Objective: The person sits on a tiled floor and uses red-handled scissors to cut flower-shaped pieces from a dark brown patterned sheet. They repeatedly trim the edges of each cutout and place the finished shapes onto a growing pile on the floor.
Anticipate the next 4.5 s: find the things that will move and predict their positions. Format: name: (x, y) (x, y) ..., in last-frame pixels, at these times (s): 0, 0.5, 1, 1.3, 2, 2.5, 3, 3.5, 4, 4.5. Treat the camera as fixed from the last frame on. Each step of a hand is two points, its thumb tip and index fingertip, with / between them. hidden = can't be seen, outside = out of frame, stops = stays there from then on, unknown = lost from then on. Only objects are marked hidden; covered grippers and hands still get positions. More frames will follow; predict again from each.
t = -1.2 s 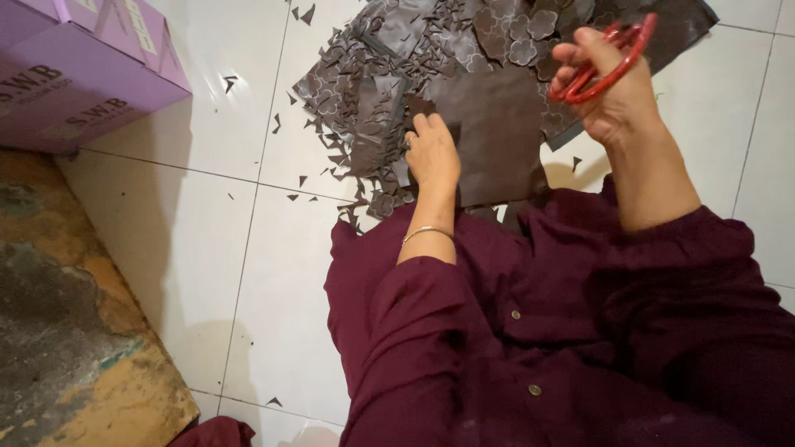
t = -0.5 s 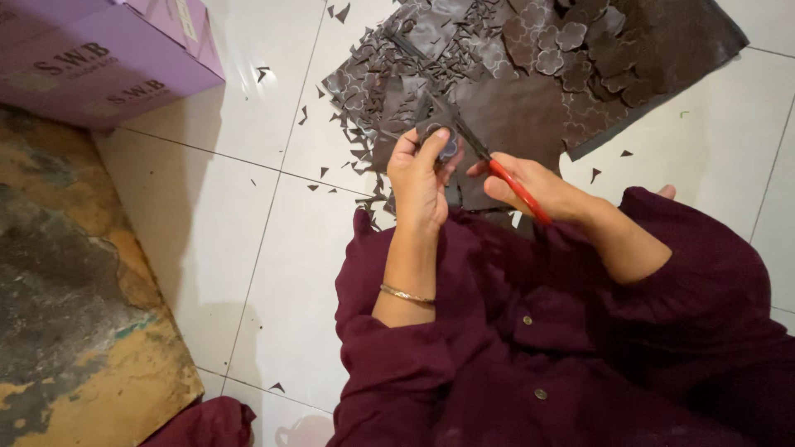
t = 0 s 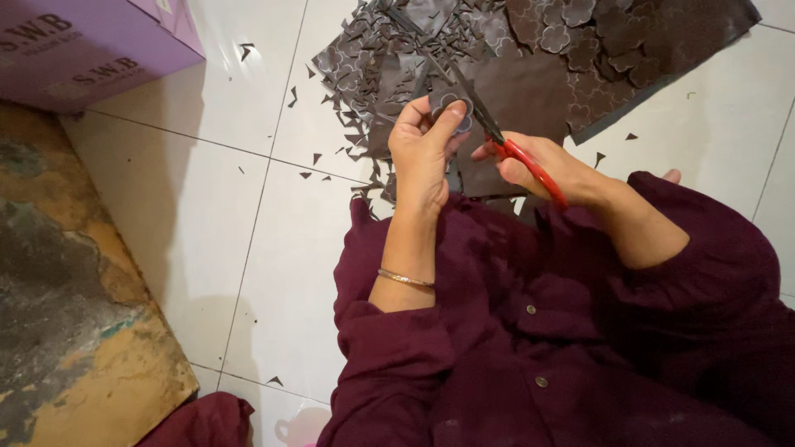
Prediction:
red-handled scissors: (499, 140) (507, 138) (514, 138) (516, 141) (507, 138) (509, 137) stops
left hand: (457, 107)/(446, 98) (462, 105)/(451, 91) (463, 106)/(438, 84) (466, 110)/(440, 86) (463, 104)/(436, 85) (462, 103)/(438, 86) (455, 101)/(438, 77) (465, 106)/(440, 75) (459, 105)/(430, 77) (458, 104)/(428, 73)
right hand: (499, 168)/(482, 157) (518, 162)/(503, 171) (521, 163)/(519, 177) (537, 175)/(513, 179) (532, 160)/(519, 177) (531, 155)/(526, 176) (546, 160)/(539, 168) (543, 166)/(510, 170) (543, 163)/(528, 169) (547, 166)/(505, 174)

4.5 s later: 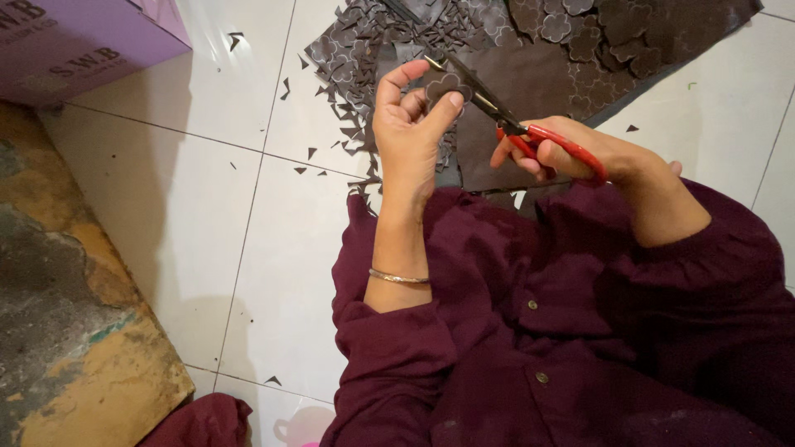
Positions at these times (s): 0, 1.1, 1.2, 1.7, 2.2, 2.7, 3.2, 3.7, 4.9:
red-handled scissors: (513, 128) (510, 127) (510, 127) (513, 125) (508, 126) (502, 127) (507, 125) (517, 124) (539, 79)
dark brown flower-shaped cutout: (445, 89) (452, 94) (452, 94) (450, 92) (457, 94) (456, 91) (450, 88) (444, 91) (467, 100)
left hand: (456, 96)/(425, 63) (462, 102)/(431, 76) (461, 100)/(431, 72) (460, 98)/(434, 58) (464, 99)/(426, 61) (462, 95)/(422, 64) (458, 97)/(417, 63) (452, 100)/(413, 64) (468, 106)/(457, 92)
right hand: (546, 159)/(504, 167) (537, 140)/(525, 171) (529, 137)/(526, 167) (528, 163)/(493, 151) (537, 157)/(490, 158) (533, 147)/(501, 166) (537, 144)/(520, 168) (542, 137)/(534, 166) (529, 100)/(505, 105)

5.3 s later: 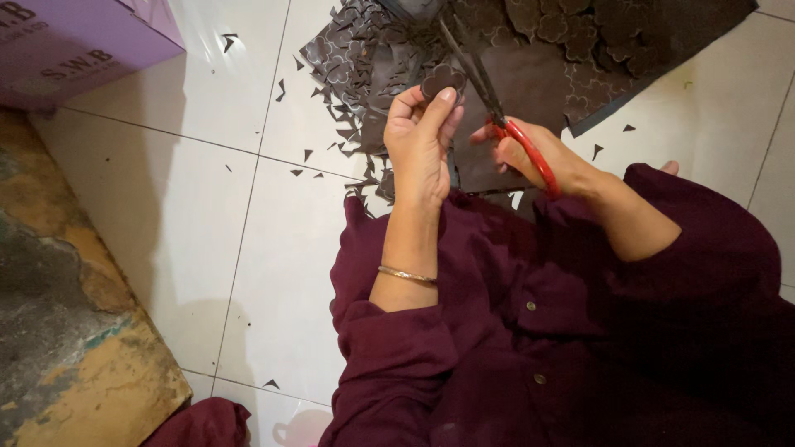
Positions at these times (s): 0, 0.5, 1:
right hand: (495, 150)/(482, 141) (497, 139)/(473, 153) (524, 130)/(492, 172)

